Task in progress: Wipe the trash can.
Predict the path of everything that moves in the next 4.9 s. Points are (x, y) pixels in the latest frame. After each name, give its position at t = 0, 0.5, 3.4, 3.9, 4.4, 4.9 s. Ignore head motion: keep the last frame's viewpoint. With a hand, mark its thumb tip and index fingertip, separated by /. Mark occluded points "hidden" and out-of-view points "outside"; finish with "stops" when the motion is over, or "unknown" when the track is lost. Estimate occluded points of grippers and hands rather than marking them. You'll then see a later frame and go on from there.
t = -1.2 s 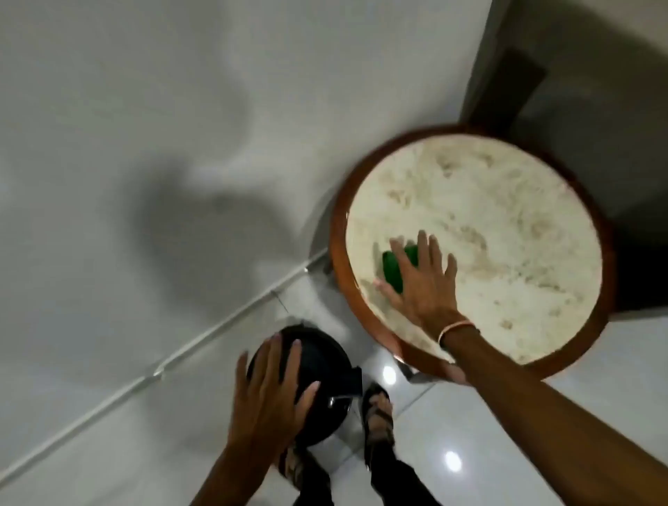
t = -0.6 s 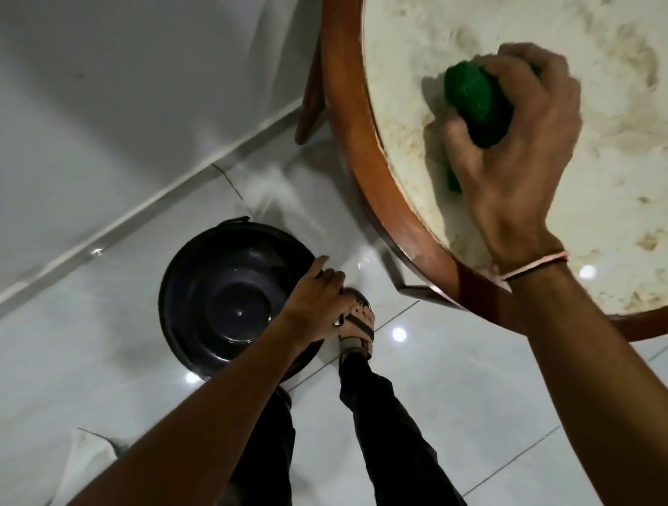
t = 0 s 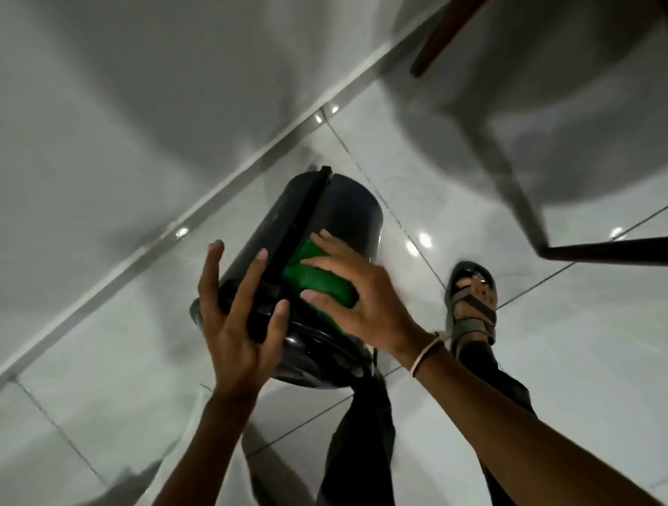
green rag: (318, 278) (298, 241) (393, 241) (387, 250) (384, 247) (381, 264)
dark trash can with black lid: (303, 280) (300, 258) (320, 284) (314, 314) (312, 324) (312, 318)
left hand: (278, 290)/(259, 253) (254, 269)/(246, 219) (294, 288)/(240, 242) (303, 349)/(236, 317) (274, 347)/(232, 319) (309, 345)/(257, 290)
right hand: (307, 289)/(309, 258) (281, 236)/(275, 209) (394, 234)/(399, 208) (381, 245)/(384, 226) (383, 237)/(384, 222) (373, 256)/(376, 242)

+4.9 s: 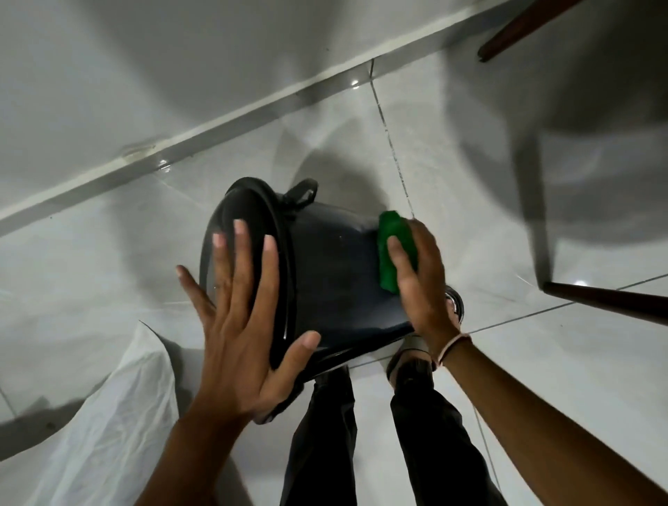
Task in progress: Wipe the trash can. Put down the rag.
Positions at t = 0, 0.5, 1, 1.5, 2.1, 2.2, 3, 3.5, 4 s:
green rag: (396, 250) (367, 230) (425, 272) (433, 276) (411, 243) (402, 240) outside outside hidden
dark trash can with black lid: (318, 287) (310, 284) (327, 287) (350, 297) (348, 304) (350, 304) (418, 233) (491, 321) (441, 271)
left hand: (309, 317)/(261, 236) (318, 338)/(270, 239) (371, 354)/(321, 263) (389, 381)/(371, 293) (317, 353)/(309, 288) (327, 352)/(322, 290) (585, 236)/(549, 202) (531, 196)/(464, 221) (375, 147)/(353, 224)
right hand: (391, 239)/(397, 226) (365, 218)/(373, 203) (422, 258)/(424, 239) (434, 268)/(431, 249) (409, 233)/(403, 238) (402, 234)/(398, 230) outside unknown

